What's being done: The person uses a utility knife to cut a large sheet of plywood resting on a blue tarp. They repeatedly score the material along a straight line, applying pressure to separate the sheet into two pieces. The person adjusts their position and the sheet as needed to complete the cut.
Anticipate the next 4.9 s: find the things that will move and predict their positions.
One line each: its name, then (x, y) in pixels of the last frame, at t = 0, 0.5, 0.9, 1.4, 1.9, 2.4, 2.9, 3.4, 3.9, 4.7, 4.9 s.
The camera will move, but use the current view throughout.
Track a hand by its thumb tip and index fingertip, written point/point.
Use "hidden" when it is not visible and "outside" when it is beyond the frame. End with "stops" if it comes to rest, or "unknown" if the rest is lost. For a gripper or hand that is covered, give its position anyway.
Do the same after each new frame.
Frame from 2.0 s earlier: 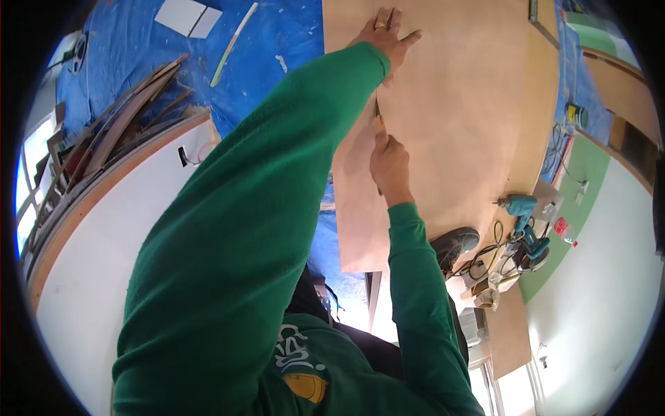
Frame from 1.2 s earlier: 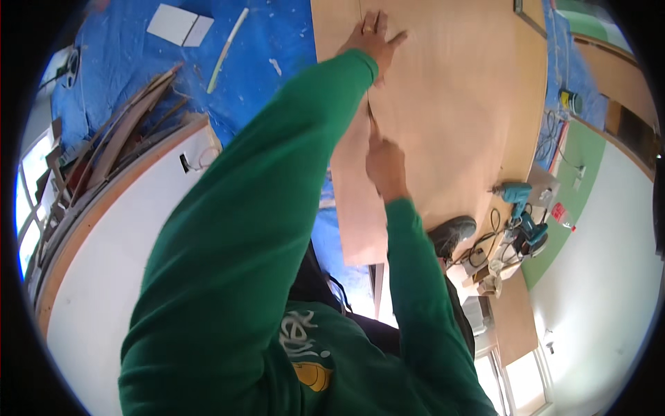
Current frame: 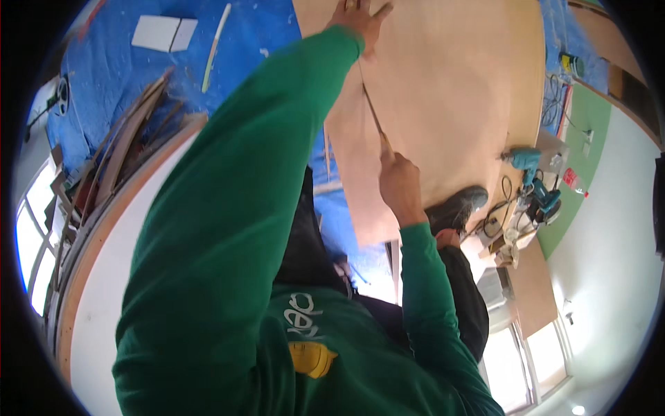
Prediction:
hand saw with orange and black handle: (382, 136) (374, 111) (376, 105) (371, 106) (394, 176) (391, 179) (392, 174) (386, 153) (378, 135) (388, 166) (375, 108)
right hand: (385, 157)/(386, 148) (376, 128)/(379, 128) (375, 118)/(378, 130) (367, 113)/(372, 117) (395, 198)/(397, 180) (395, 200)/(399, 191) (392, 200)/(394, 180) (386, 172)/(387, 159) (378, 154)/(381, 147) (385, 185)/(390, 169) (379, 132)/(381, 117)

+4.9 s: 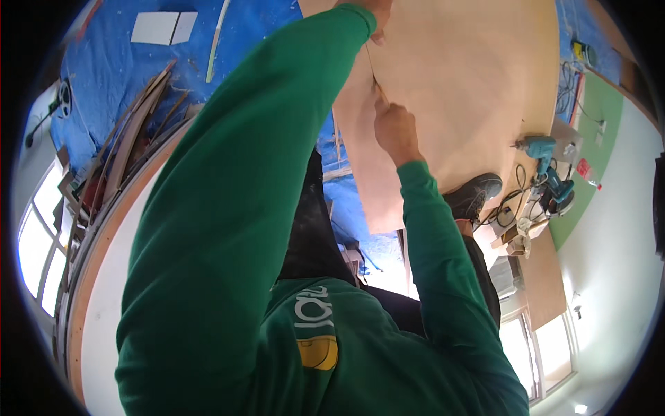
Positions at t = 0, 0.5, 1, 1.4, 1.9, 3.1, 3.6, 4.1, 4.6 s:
hand saw with orange and black handle: (379, 92) (380, 95) (380, 98) (402, 171) (404, 179) (392, 151) (402, 179) (404, 188) (405, 185)
right hand: (384, 116)/(386, 100) (381, 105)/(383, 109) (381, 115)/(382, 119) (399, 185)/(403, 194) (403, 200)/(406, 200) (390, 170)/(394, 162) (399, 199)/(404, 201) (405, 210)/(407, 188) (403, 201)/(408, 211)

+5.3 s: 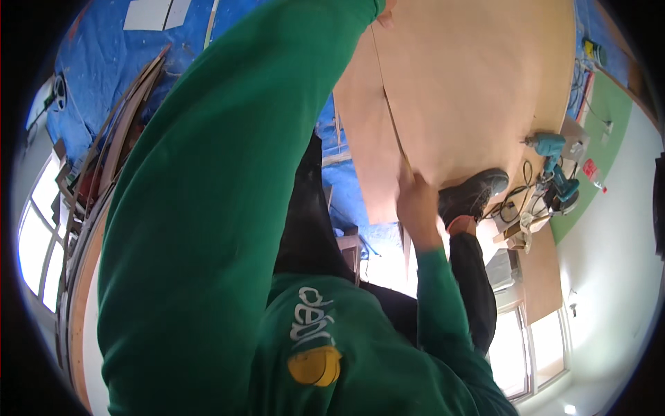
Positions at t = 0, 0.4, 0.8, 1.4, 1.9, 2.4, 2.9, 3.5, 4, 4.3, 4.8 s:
hand saw with orange and black handle: (403, 156) (390, 94) (390, 93) (407, 162) (397, 132) (391, 109) (393, 103) (396, 125) (392, 114) (408, 176) (410, 190)
right hand: (398, 171)/(404, 172) (388, 99)/(392, 120) (386, 99)/(391, 120) (413, 192)/(410, 165) (398, 156)/(401, 140) (391, 133)/(397, 129) (391, 122)/(395, 127) (400, 154)/(400, 130) (391, 137)/(394, 130) (405, 191)/(407, 188) (406, 207)/(410, 215)

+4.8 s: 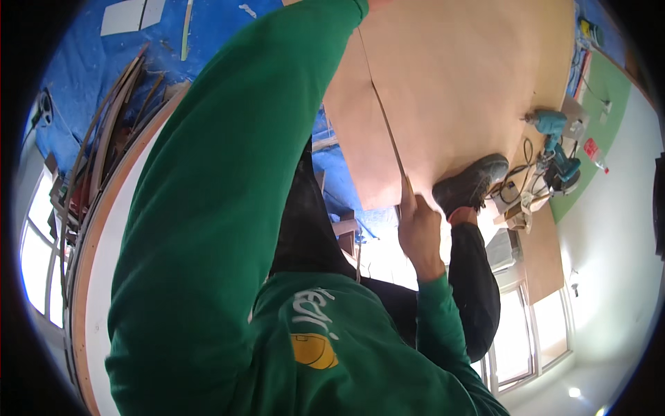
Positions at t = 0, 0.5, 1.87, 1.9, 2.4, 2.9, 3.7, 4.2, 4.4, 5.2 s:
hand saw with orange and black handle: (403, 175) (406, 187) (382, 104) (387, 123) (379, 96) (384, 92) (388, 96) (388, 113) (385, 104) (408, 188)
right hand: (400, 193)/(404, 201) (406, 211)/(406, 212) (389, 133)/(389, 121) (391, 148)/(392, 127) (377, 101)/(383, 119) (386, 106)/(388, 118) (389, 122)/(390, 103) (389, 145)/(391, 136) (385, 131)/(390, 121) (409, 216)/(410, 215)

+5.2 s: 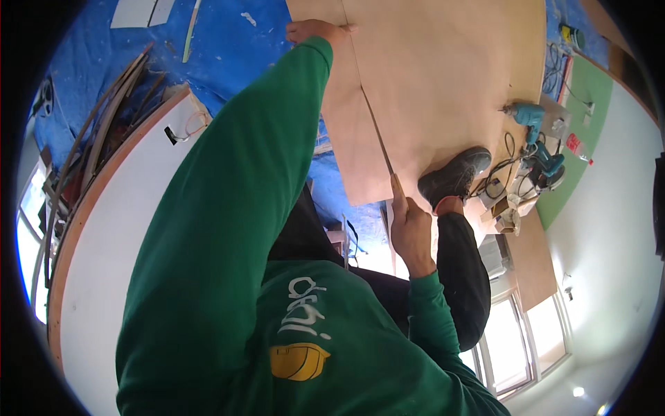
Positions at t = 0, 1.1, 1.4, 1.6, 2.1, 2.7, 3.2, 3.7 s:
hand saw with orange and black handle: (393, 174) (394, 175) (370, 97) (392, 174) (390, 160) (393, 173) (369, 101) (371, 126)
left hand: (351, 26)/(288, 36) (350, 26)/(286, 35) (358, 29)/(295, 34) (346, 28)/(284, 38) (350, 25)/(287, 35) (349, 27)/(286, 35) (312, 54)/(276, 36) (232, 258)/(239, 247)
right hand: (394, 198)/(395, 199) (395, 200)/(397, 188) (371, 116)/(373, 115) (395, 200)/(394, 194) (392, 187)/(392, 175) (391, 191)/(394, 196) (373, 116)/(383, 105) (447, 387)/(498, 362)

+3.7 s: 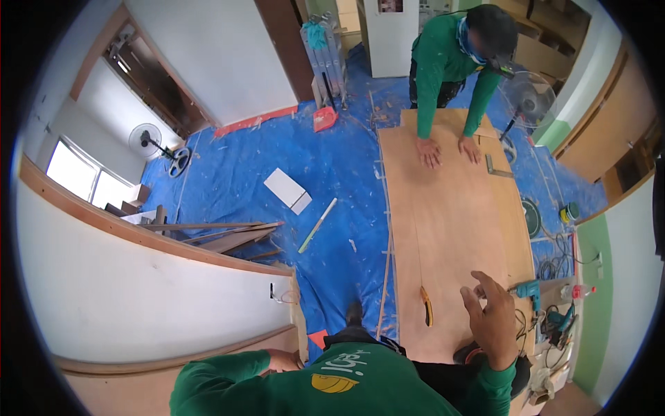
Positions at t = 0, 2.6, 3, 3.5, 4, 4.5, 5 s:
left hand: (300, 373)/(306, 373) (381, 275)/(379, 258) (424, 271)/(426, 238) (417, 275)/(421, 243) (418, 262)/(426, 234) (425, 268)/(431, 235) (423, 267)/(431, 235)

